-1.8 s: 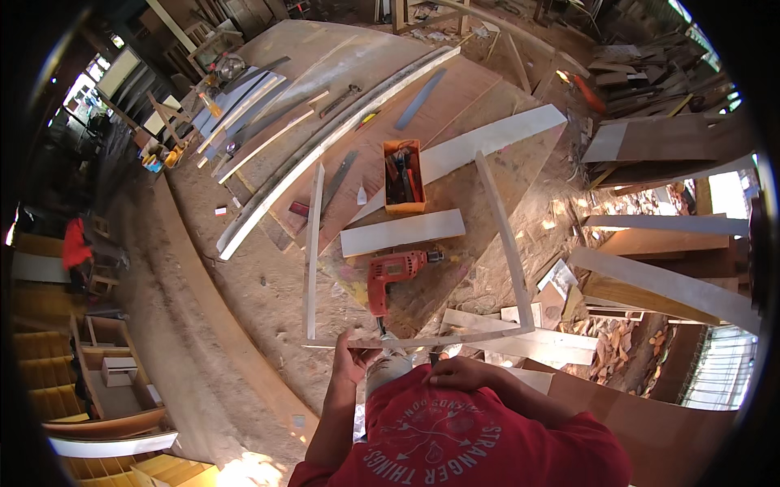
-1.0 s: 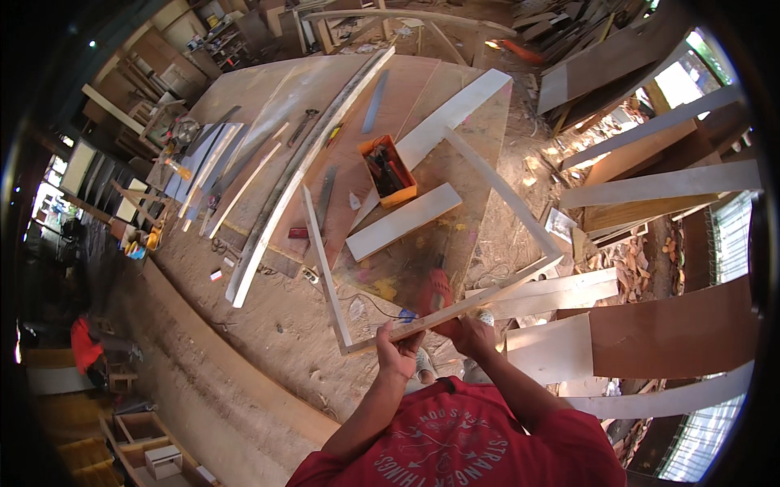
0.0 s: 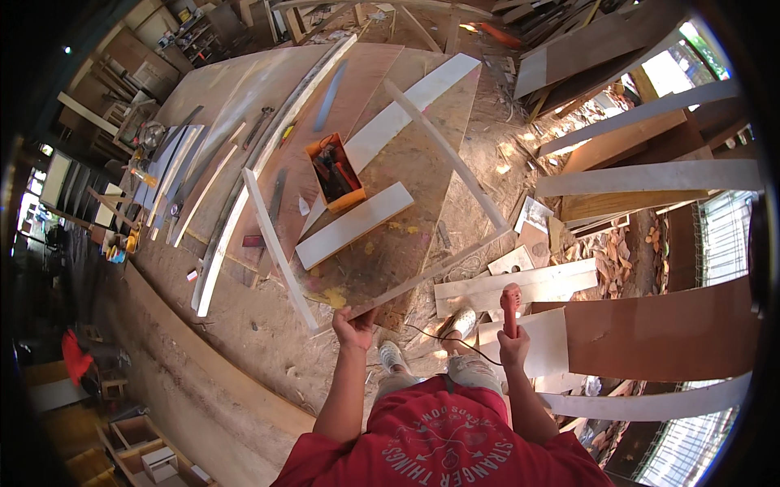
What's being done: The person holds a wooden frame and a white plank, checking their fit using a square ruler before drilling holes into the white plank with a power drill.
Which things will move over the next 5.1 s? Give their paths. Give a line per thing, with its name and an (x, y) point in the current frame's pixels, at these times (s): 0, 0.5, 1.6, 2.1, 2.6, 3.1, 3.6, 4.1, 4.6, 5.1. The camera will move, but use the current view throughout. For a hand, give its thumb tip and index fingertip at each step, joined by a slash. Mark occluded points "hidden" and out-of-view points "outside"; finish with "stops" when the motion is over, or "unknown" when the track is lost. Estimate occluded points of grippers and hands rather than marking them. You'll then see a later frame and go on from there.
red power drill: (511, 304) (499, 311) (448, 333) (395, 370) (399, 377) (413, 380) (427, 365) (398, 399) (372, 411) (373, 408)
left hand: (344, 308)/(357, 298) (343, 307)/(361, 327) (337, 273)/(337, 271) (310, 288)/(318, 287) (311, 303)/(319, 301) (328, 312)/(337, 312) (332, 307)/(342, 307) (334, 326)/(342, 328) (322, 333)/(331, 334) (333, 335)/(342, 335)
right hand: (501, 332)/(505, 329) (495, 338)/(498, 335) (462, 391)/(468, 374) (437, 428)/(433, 405) (435, 429)/(433, 411) (421, 414)/(422, 382) (437, 397)/(431, 377) (406, 426)/(400, 403) (373, 435)/(372, 414) (373, 424)/(369, 408)

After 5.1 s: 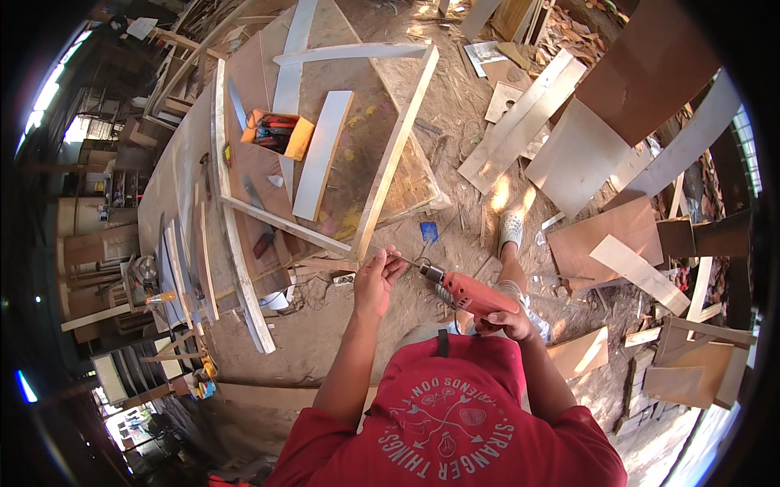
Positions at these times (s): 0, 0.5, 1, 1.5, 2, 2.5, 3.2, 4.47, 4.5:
red power drill: (477, 295) (461, 289) (459, 286) (459, 288) (461, 287) (461, 286) (460, 285) (502, 233) (503, 232)
U-shaped wooden frame: (395, 147) (395, 147) (395, 147) (392, 145) (393, 145) (395, 143) (397, 142) (399, 127) (399, 127)
left hand: (381, 254)/(391, 249) (377, 251)/(386, 246) (373, 252)/(382, 251) (367, 251)/(370, 238) (366, 251)/(371, 244) (366, 251)/(372, 245) (367, 250)/(372, 245) (364, 195)/(351, 196) (355, 189)/(339, 187)
right hand: (492, 317)/(478, 306) (479, 308)/(468, 301) (476, 305)/(465, 297) (476, 307)/(463, 295) (476, 305)/(462, 292) (477, 302)/(465, 293) (476, 300)/(463, 294) (518, 254)/(499, 243) (518, 255)/(500, 244)

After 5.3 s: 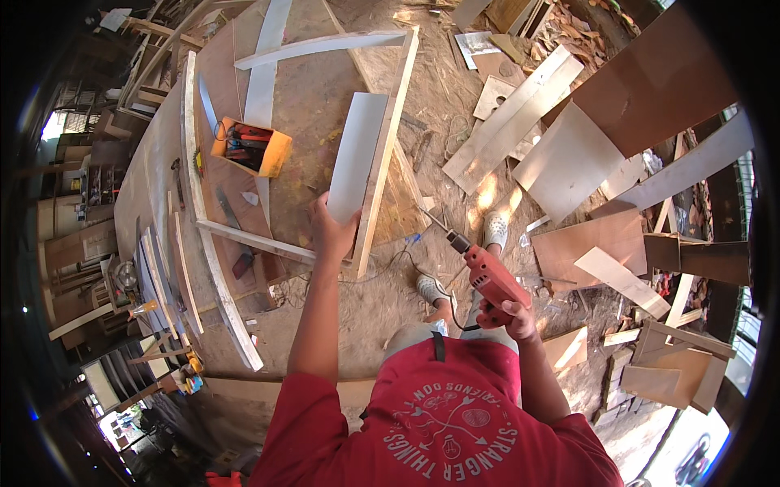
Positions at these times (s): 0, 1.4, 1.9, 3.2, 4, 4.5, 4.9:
red power drill: (492, 278) (488, 273) (330, 146) (327, 166) stops
U-shaped wooden frame: (386, 147) (391, 177) (382, 187) (387, 185) (391, 186) stops
short white plank: (357, 155) (370, 180) (354, 212) (369, 197) stops
left hand: (360, 211)/(329, 192) (371, 253)/(337, 223) (361, 266)/(321, 262) (325, 266)/(351, 265) (352, 274)/(366, 264) (358, 272)/(362, 264) (362, 270)/(364, 264)
right hand: (508, 305)/(491, 285) (501, 308)/(488, 280) (351, 168)/(339, 122) (351, 249)/(341, 235) (357, 242)/(339, 232) (356, 241)/(339, 231) (349, 240)/(337, 233)

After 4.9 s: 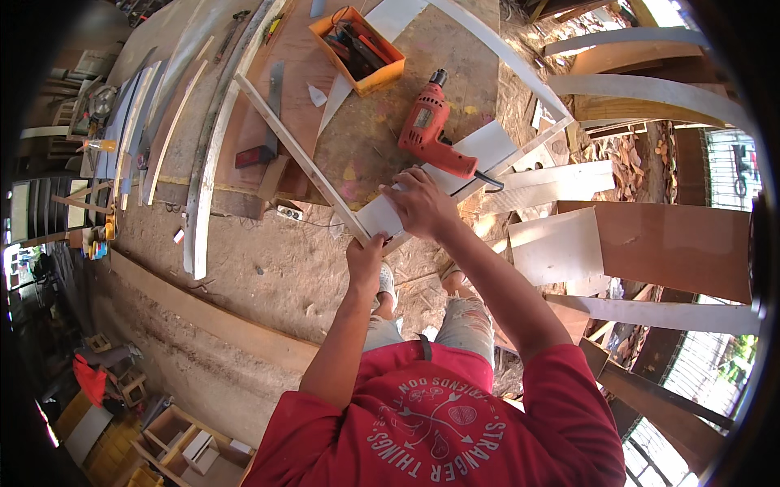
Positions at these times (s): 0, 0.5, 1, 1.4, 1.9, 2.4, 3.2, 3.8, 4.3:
short white plank: (442, 181) (444, 181) (443, 181) (443, 181) (443, 181) (443, 181) (450, 181) (460, 165) (460, 155)
left hand: (380, 235)/(382, 230) (382, 238)/(383, 232) (381, 235)/(381, 228) (371, 229)/(375, 223) (358, 218)/(375, 217) (360, 226)/(375, 222) (418, 227)/(398, 180) (416, 228)/(408, 189) (426, 219)/(409, 175)
right hand: (396, 203)/(386, 189) (399, 207)/(387, 196) (399, 207)/(387, 197) (397, 209)/(385, 197) (401, 206)/(390, 198) (402, 207)/(389, 196) (391, 189)/(394, 152) (402, 199)/(402, 180) (405, 177)/(407, 143)

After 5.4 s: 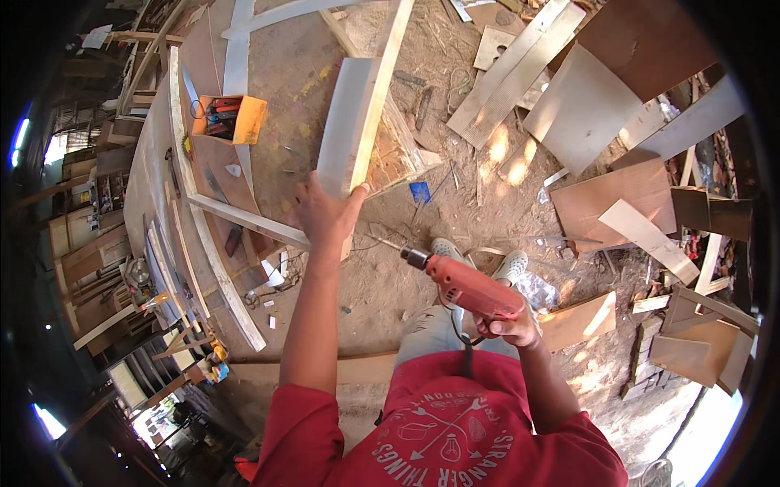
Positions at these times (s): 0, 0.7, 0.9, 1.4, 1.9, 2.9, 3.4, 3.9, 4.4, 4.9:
red power drill: (469, 287) (463, 283) (462, 281) (462, 281) (463, 279) (456, 275) (455, 272) (453, 270) (454, 269) (460, 271)
U-shaped wooden frame: (372, 122) (356, 134) (358, 131) (356, 133) stops
right hand: (495, 328)/(479, 301) (487, 316)/(473, 301) (488, 316)/(470, 296) (485, 314)/(466, 286) (486, 310)/(470, 293) (483, 309)/(457, 271) (479, 305)/(456, 270) (476, 304)/(457, 268) (478, 300)/(460, 278) (481, 302)/(465, 277)

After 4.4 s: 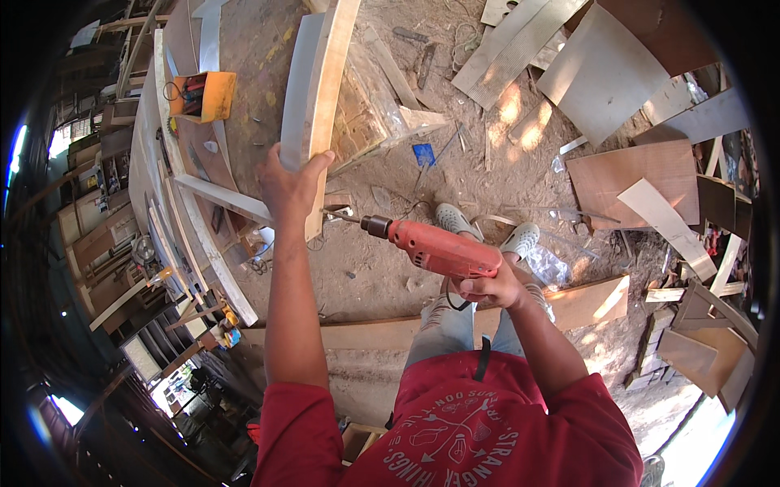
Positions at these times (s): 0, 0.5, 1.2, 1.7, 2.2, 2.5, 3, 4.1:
red power drill: (441, 250) (448, 253) (439, 250) (437, 250) (434, 248) (436, 245) (491, 241) (229, 25)
U-shaped wooden frame: (325, 97) (326, 98) (325, 98) (325, 98) (324, 97) (328, 94) (345, 81) (351, 70)
short white plank: (300, 94) (299, 94) (298, 95) (299, 94) (297, 93) (300, 92) (313, 90) (322, 101)
left hand: (327, 155)/(281, 149) (325, 155)/(282, 149) (323, 155)/(283, 149) (325, 155)/(283, 148) (323, 153)/(284, 148) (323, 152)/(285, 144) (332, 156)/(283, 142) (350, 116)/(306, 89)
right hand: (465, 290)/(450, 259) (469, 292)/(455, 259) (461, 293)/(444, 257) (461, 292)/(444, 240) (460, 285)/(440, 232) (461, 284)/(439, 231) (512, 295)/(496, 256) (261, 20)/(210, 2)

